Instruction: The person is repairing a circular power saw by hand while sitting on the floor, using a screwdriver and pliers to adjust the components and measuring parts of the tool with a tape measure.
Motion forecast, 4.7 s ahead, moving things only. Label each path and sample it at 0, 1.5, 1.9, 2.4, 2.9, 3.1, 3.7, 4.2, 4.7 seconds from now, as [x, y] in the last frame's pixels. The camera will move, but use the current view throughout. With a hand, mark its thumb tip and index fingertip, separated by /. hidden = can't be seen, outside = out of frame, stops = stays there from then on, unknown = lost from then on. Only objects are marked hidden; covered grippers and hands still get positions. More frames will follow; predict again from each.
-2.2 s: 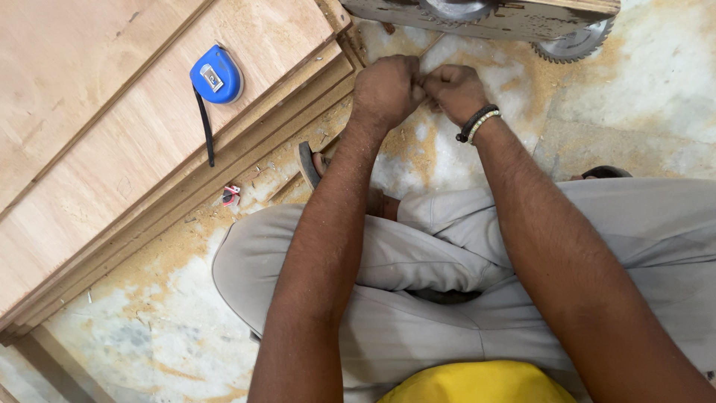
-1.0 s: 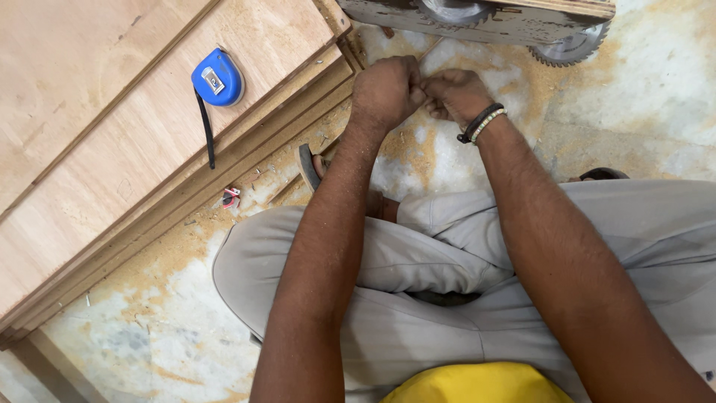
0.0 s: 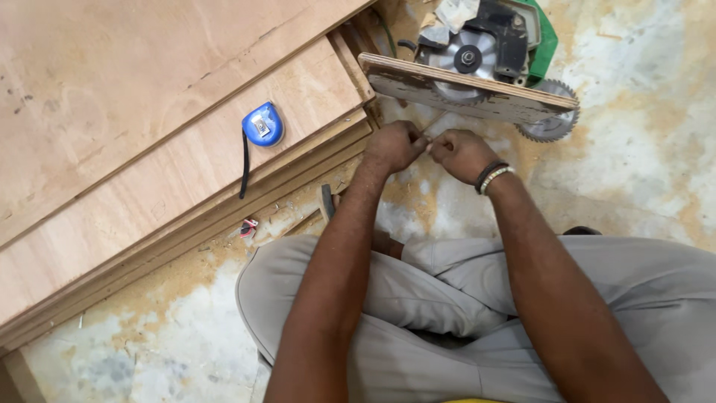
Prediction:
blue tape measure: [263, 125] [263, 125] [285, 90] [451, 181] [399, 117] [382, 110] [400, 120] [389, 122] [441, 170]
left hand: [431, 144]/[414, 142] [354, 84]/[327, 80] [311, 98]/[293, 83] [477, 145]/[468, 152] [414, 128]/[403, 117] [390, 113]/[386, 103] [412, 117]/[406, 118] [411, 120]/[406, 116] [451, 173]/[446, 171]
right hand: [430, 148]/[433, 155] [518, 42]/[513, 24] [446, 138]/[433, 130] [466, 184]/[456, 183] [708, 57]/[681, 62] outside [715, 29]/[626, 45] [702, 64]/[665, 84] [556, 169]/[558, 153]

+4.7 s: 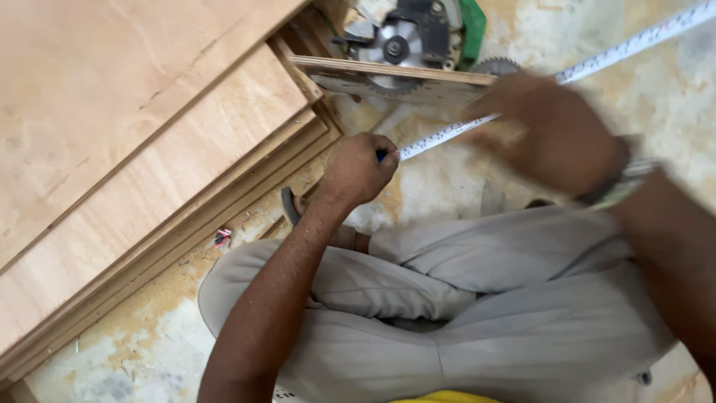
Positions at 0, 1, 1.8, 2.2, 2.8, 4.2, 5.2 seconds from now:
blue tape measure: [381, 156] [320, 172] [323, 163] [290, 156] [265, 147] hidden hidden
left hand: [394, 156]/[391, 155] [329, 176]/[326, 174] [329, 168]/[327, 171] [286, 162]/[283, 153] [262, 150]/[256, 144] [313, 135]/[312, 131] unknown
right hand: [490, 137]/[491, 119] [625, 123]/[642, 127] [557, 129]/[567, 132] [554, 134]/[562, 136] [504, 159]/[507, 153] [581, 175]/[582, 176] [631, 183]/[628, 192]

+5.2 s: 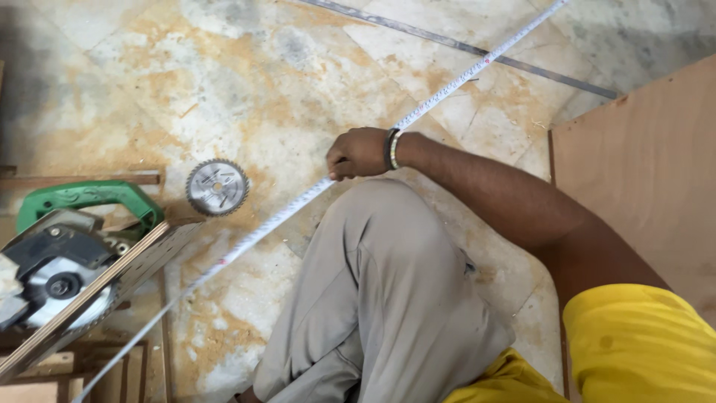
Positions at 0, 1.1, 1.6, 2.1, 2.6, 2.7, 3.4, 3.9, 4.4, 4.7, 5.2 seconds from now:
blue tape measure: hidden hidden outside outside outside outside outside outside outside [139, 402] outside
right hand: [334, 179]/[342, 181] [268, 228]/[280, 220] [240, 223]/[248, 205] [217, 323]/[208, 305] [268, 214]/[270, 205] [277, 202]/[278, 195] [220, 312]/[231, 295] [271, 212]/[275, 204] [280, 197]/[281, 192] [278, 197]/[276, 189] [251, 235]/[251, 229]

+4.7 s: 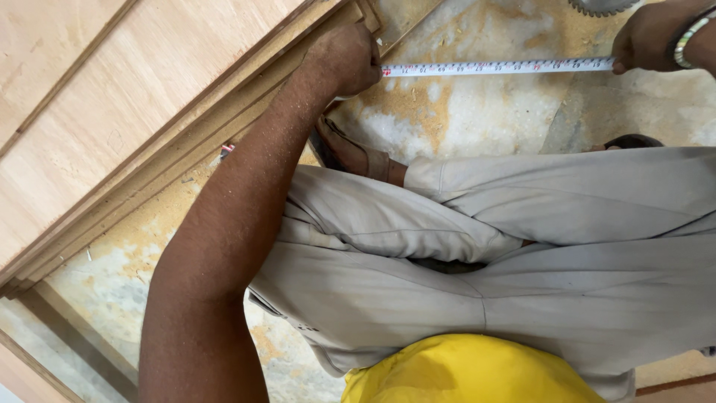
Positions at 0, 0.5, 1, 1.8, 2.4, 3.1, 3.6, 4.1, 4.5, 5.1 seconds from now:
left hand: [372, 73]/[372, 71] [376, 74]/[374, 73] [377, 74]/[374, 73] [381, 73]/[370, 69] [382, 76]/[376, 74] [381, 80]/[372, 76] stops
right hand: [617, 72]/[624, 64] [582, 69]/[580, 66] [584, 68]/[588, 67] [408, 91]/[412, 53] [413, 91]/[415, 61] [417, 92]/[415, 68] [421, 90]/[415, 70] [420, 90]/[416, 71] [413, 94]/[415, 70] [410, 95]/[415, 69]

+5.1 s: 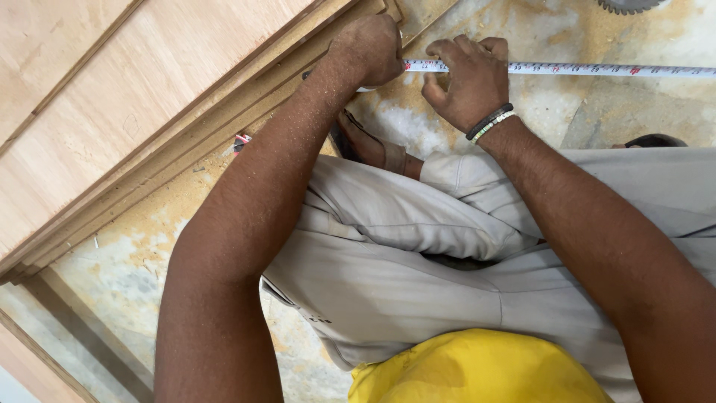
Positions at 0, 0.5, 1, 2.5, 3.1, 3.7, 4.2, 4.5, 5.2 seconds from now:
left hand: [396, 68]/[387, 64] [398, 69]/[390, 65] [395, 66]/[385, 62] [395, 68]/[386, 64] [396, 69]/[383, 64] [395, 69]/[385, 66] [395, 70]/[383, 66] [401, 66]/[391, 50] [402, 70]/[388, 63]
right hand: [425, 80]/[431, 52] [440, 78]/[432, 53] [432, 80]/[431, 52] [436, 78]/[431, 56] stops

